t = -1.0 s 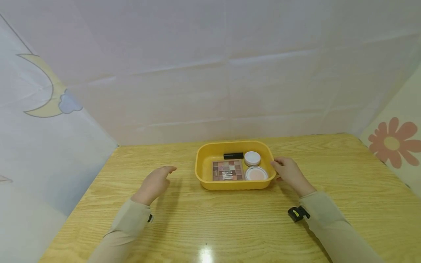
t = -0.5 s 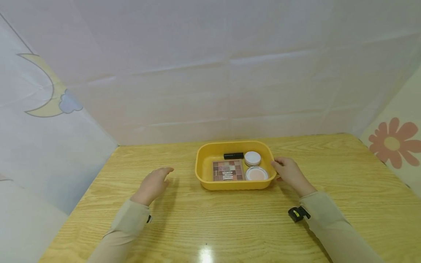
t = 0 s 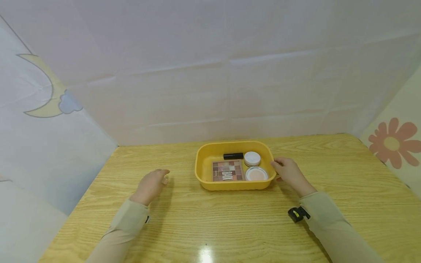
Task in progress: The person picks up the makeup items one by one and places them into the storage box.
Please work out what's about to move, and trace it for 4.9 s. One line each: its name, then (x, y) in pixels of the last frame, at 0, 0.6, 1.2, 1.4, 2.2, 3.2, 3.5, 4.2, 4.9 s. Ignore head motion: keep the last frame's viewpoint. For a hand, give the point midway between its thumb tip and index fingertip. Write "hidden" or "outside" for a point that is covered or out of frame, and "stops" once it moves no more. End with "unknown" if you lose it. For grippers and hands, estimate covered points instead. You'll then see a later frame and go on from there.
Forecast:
small peach-colored makeup tube: (165, 180) (165, 180) (165, 180) (165, 178) (166, 178) (168, 175) (170, 173) (179, 169) (185, 170)
left hand: (170, 178) (167, 180) (167, 181) (166, 182) (170, 180) (175, 176) (175, 176) (186, 171) (192, 173)

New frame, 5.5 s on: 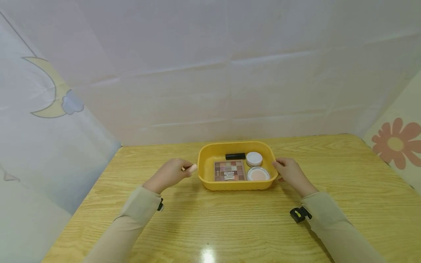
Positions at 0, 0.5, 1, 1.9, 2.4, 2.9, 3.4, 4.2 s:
small peach-colored makeup tube: (191, 169) (197, 167) (201, 165) (209, 161) (212, 158) (215, 158) (218, 157) hidden
left hand: (198, 172) (202, 171) (207, 170) (211, 168) (215, 165) (216, 164) (222, 160) unknown

